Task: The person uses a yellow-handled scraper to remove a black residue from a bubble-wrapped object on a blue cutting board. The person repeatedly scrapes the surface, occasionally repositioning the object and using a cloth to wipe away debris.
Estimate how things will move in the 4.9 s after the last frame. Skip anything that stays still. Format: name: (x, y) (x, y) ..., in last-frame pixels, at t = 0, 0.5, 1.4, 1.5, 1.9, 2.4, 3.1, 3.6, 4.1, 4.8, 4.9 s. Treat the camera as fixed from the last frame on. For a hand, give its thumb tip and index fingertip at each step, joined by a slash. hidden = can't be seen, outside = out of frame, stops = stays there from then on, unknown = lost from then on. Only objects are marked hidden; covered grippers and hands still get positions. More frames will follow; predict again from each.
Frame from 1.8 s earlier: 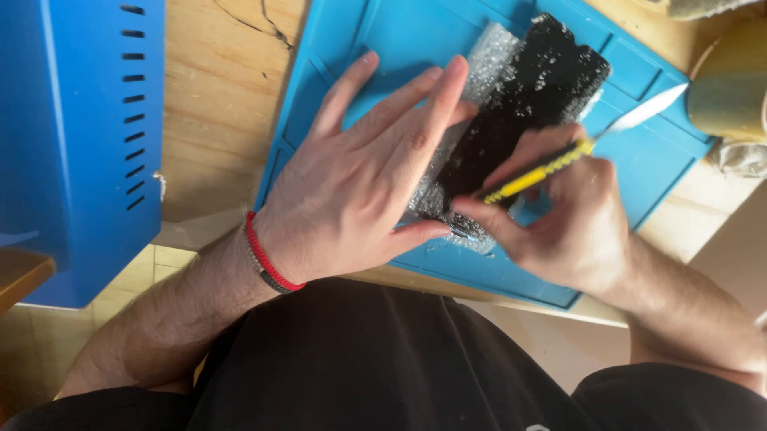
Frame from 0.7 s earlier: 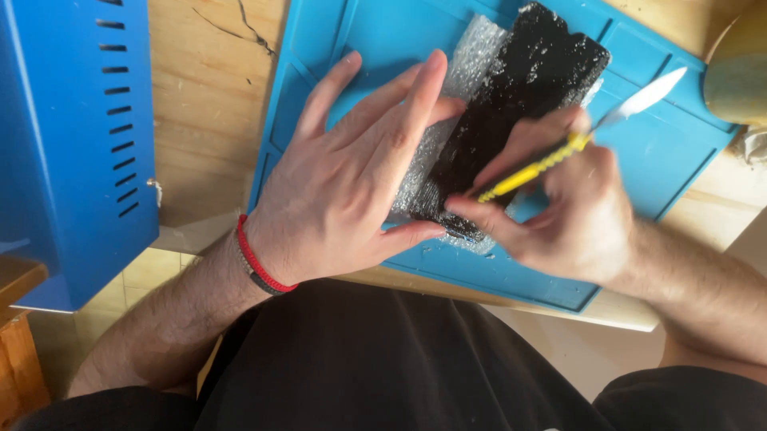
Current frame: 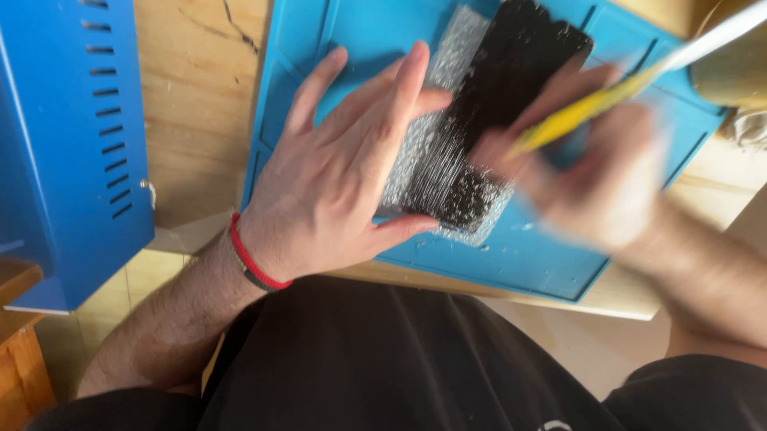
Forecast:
yellow-handled scraper: (575, 115) (612, 86) (705, 27) (718, 19) (703, 89) (644, 127) (759, 76) outside (613, 154) (661, 129) (544, 191)
black panel on bubble wrap: (487, 120) (487, 117) (494, 120) (492, 119) (477, 127) (481, 125) (508, 136) (497, 138) (487, 117) (481, 123) (476, 121)
blue silicone work mat: (473, 117) (473, 117) (473, 117) (473, 117) (462, 113) (454, 118) (472, 140) (473, 142) (480, 139) stops
left hand: (459, 226)/(416, 60) (459, 227)/(418, 60) (411, 266)/(444, 96) (414, 249)/(455, 103) (373, 147)/(433, 100) (470, 246)/(410, 130) (483, 233)/(455, 146) (448, 226)/(437, 94) (453, 236)/(400, 116) (428, 219)/(405, 123) (431, 219)/(406, 121)
right hand: (488, 132)/(535, 118) (506, 130)/(568, 100) unknown

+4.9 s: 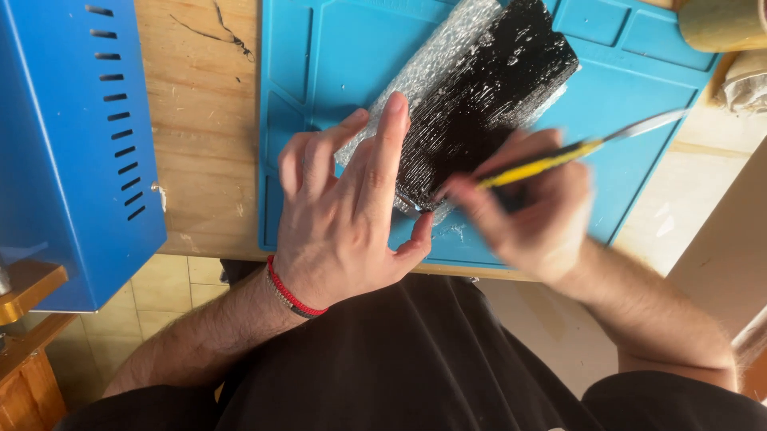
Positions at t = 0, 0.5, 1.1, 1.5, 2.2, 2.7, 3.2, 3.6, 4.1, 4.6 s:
yellow-handled scraper: (537, 166) (518, 191) (591, 140) (536, 187) (549, 175) (599, 147) (560, 149) (471, 125) (446, 137) (475, 127)
left hand: (430, 203)/(398, 108) (430, 204)/(396, 107) (429, 203)/(399, 108) (432, 203)/(399, 107) (431, 201)/(398, 106) (431, 201)/(401, 109) (434, 204)/(394, 107) (419, 206)/(384, 102) stops
right hand: (473, 168)/(511, 153) (464, 176)/(500, 167) (483, 163)/(527, 150) (471, 174)/(510, 163) (477, 173)/(517, 162) (503, 151)/(542, 146) (469, 170)/(509, 150) (425, 189)/(437, 153) (405, 200)/(419, 163) (424, 208)/(433, 169)

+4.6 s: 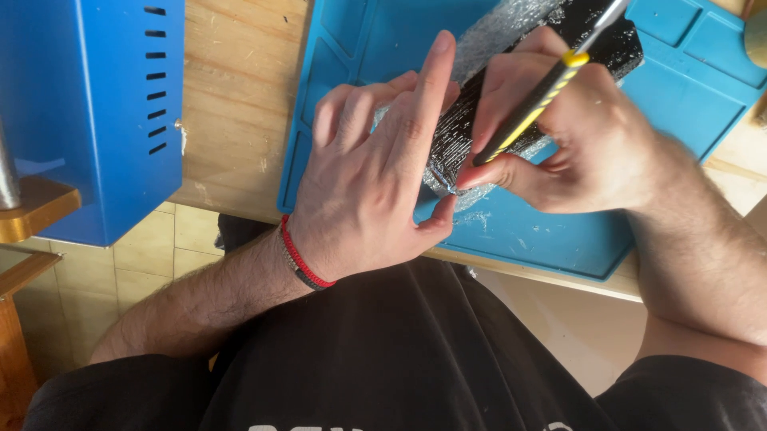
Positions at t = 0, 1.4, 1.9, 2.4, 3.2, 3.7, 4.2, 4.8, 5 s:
yellow-handled scraper: (533, 105) (495, 131) (505, 116) (499, 125) (485, 134) (478, 132) (476, 144) (523, 136) (525, 139)
black panel on bubble wrap: (513, 79) (520, 88) (520, 89) (524, 89) (522, 87) stops
left hand: (448, 186)/(442, 60) (448, 186)/(449, 62) (451, 187)/(451, 63) (457, 182)/(451, 61) (467, 179)/(452, 61) (451, 183)/(449, 64) (463, 182)/(450, 60) stops
right hand: (463, 187)/(478, 147) (460, 191)/(472, 162) (461, 181)/(475, 150) (467, 182)/(472, 162) (462, 183)/(466, 161) (453, 181)/(464, 160) (462, 196)/(478, 176) (472, 177)/(479, 156) (474, 180)/(480, 169)

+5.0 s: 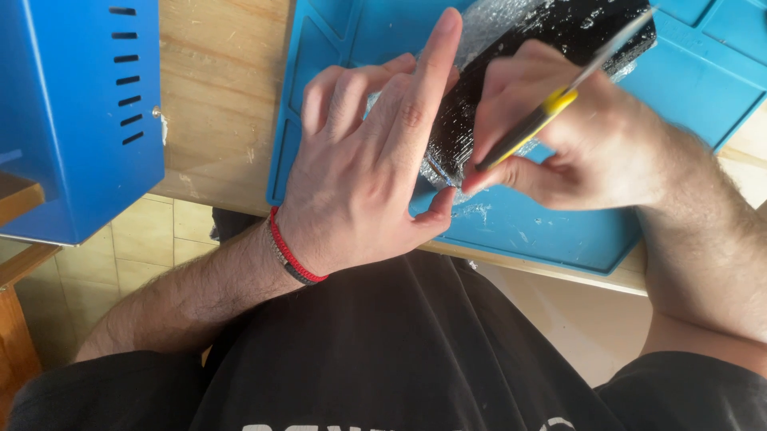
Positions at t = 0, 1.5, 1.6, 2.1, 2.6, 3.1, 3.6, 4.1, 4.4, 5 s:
yellow-handled scraper: (527, 128) (536, 293) (551, 319) outside (764, 62) (695, 100) (700, 94) (742, 75) outside (721, 92)
left hand: (455, 172)/(446, 39) (449, 178)/(446, 33) (450, 176)/(448, 32) (452, 177)/(445, 34) (455, 181)/(501, 99) (454, 183)/(499, 99) (455, 181)/(501, 97) stops
right hand: (472, 172)/(478, 159) (537, 216)/(524, 200) (546, 250)/(522, 229) (737, 28)/(711, 46) (667, 41)/(672, 57) (628, 79)/(632, 79) (621, 85)/(634, 85) (654, 63)/(654, 67) (670, 49)/(683, 54) (622, 83)/(644, 81)

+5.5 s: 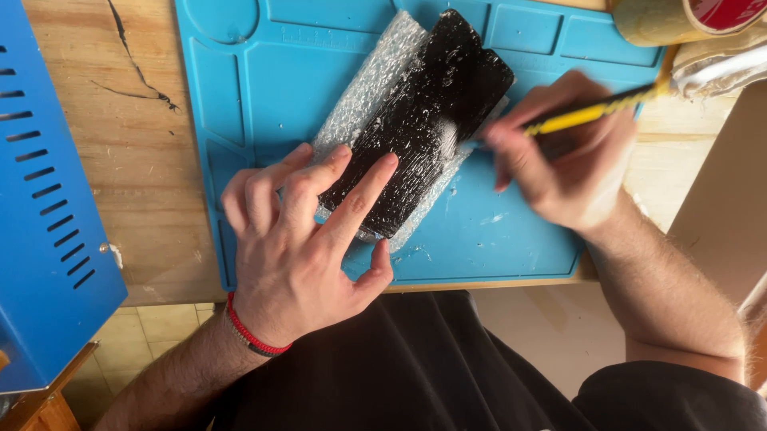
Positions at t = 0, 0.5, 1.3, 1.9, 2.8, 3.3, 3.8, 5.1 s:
yellow-handled scraper: (590, 111) (586, 107) (588, 106) (648, 78) (651, 62) (645, 66) (648, 63) (541, 139)
right hand: (502, 113)/(517, 118) (503, 109)/(527, 104) (508, 102)/(530, 100) (539, 88)/(563, 91) (542, 73)/(567, 75) (527, 87)/(552, 89) (531, 77)/(554, 76) (476, 140)/(486, 134)

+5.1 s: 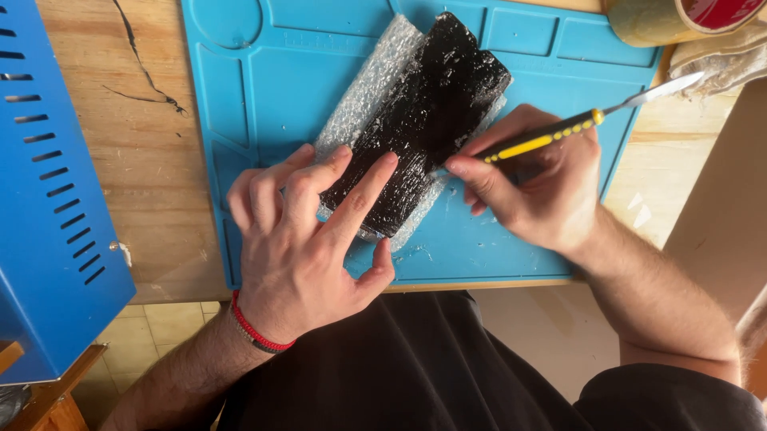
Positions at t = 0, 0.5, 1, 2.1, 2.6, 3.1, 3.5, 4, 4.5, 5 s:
yellow-handled scraper: (537, 139) (543, 138) (555, 138) (559, 126) (519, 163) (534, 156) (581, 116) (583, 123) (584, 136) (536, 164)
right hand: (473, 140)/(483, 134) (474, 138)/(489, 138) (481, 138)/(496, 138) (467, 167)/(481, 156) (459, 182)/(468, 167) (444, 178)/(461, 174) (484, 125)/(509, 131) (470, 151)/(494, 149) (490, 139)/(518, 141) (450, 168)/(474, 169)

